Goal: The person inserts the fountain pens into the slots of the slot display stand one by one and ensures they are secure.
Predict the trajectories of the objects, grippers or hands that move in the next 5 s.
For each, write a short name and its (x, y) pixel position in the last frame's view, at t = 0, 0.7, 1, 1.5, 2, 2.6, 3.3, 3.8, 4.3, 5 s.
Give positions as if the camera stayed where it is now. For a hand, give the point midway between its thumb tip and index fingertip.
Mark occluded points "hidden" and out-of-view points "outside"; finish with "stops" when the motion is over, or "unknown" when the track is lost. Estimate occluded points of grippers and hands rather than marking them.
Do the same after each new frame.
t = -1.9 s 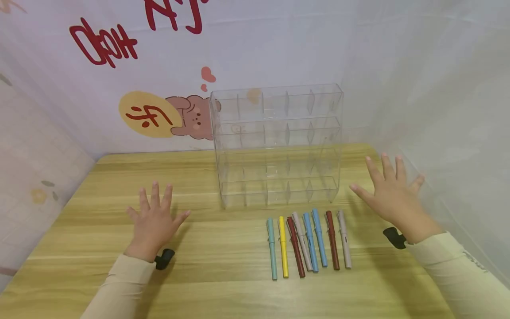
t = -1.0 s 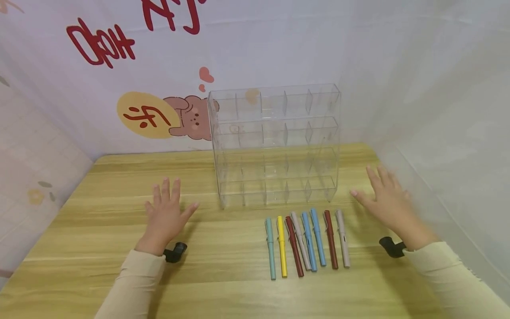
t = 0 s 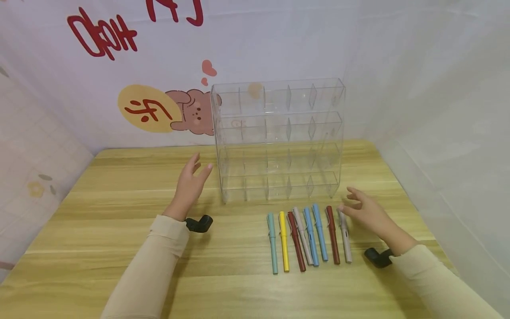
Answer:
light grey fountain pen: (345, 234) (345, 234) (345, 233) (345, 233) (350, 222) (348, 175) (329, 119) (325, 82) (315, 73) (296, 82)
left hand: (203, 157) (220, 149) stops
right hand: (344, 198) (341, 210) (340, 211) (341, 212) (354, 196) (364, 151) (357, 100) (356, 64) (343, 57) (319, 66)

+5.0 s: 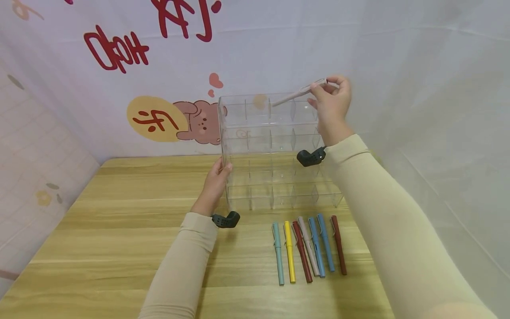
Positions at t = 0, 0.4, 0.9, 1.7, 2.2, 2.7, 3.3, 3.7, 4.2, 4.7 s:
right hand: (322, 78) (316, 82) (314, 84) (314, 83) (337, 84) (361, 105) (370, 153) (362, 180) (353, 200) (343, 210)

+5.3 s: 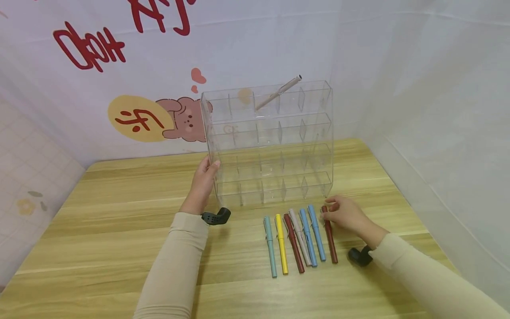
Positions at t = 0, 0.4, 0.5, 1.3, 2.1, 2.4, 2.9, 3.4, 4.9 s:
dark red fountain pen: (329, 234) (330, 234) (329, 234) (332, 230) (344, 206) (346, 187) (345, 151) (345, 115) (326, 75)
right hand: (325, 210) (322, 215) (322, 216) (326, 212) (343, 181) (350, 162) (362, 128) (369, 93) (351, 59)

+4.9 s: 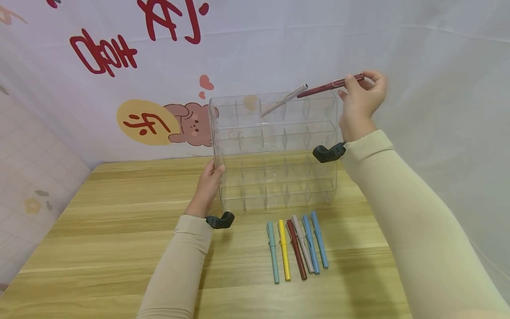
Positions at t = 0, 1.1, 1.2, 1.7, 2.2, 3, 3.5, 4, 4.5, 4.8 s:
dark red fountain pen: (331, 86) (312, 96) stops
right hand: (357, 71) (330, 79) (330, 80) (328, 81) (328, 82) (346, 95) (344, 132) (339, 168) (329, 193) (324, 203)

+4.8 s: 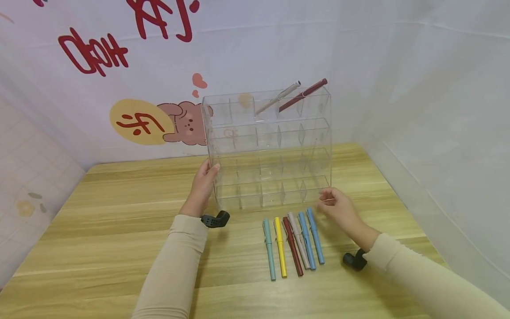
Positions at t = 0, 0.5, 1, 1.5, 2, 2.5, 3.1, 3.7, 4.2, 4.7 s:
blue fountain pen: (316, 236) (316, 236) (316, 236) (315, 235) (315, 236) (317, 235) (320, 220) (320, 182) (314, 159) (310, 140)
right hand: (319, 200) (312, 210) (310, 213) (309, 215) (309, 217) (312, 215) (319, 196) (331, 160) (332, 140) (332, 123)

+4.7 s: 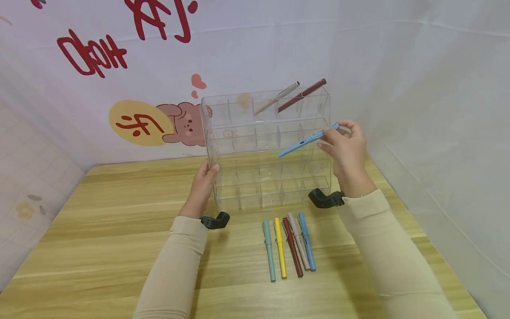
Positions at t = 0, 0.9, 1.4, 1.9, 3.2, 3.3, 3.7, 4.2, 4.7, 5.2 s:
blue fountain pen: (309, 140) (295, 121) (286, 127) (281, 128) stops
right hand: (331, 123) (318, 110) (305, 115) (297, 116) (294, 119) (294, 119) (307, 121) (313, 146) (309, 182) (305, 203)

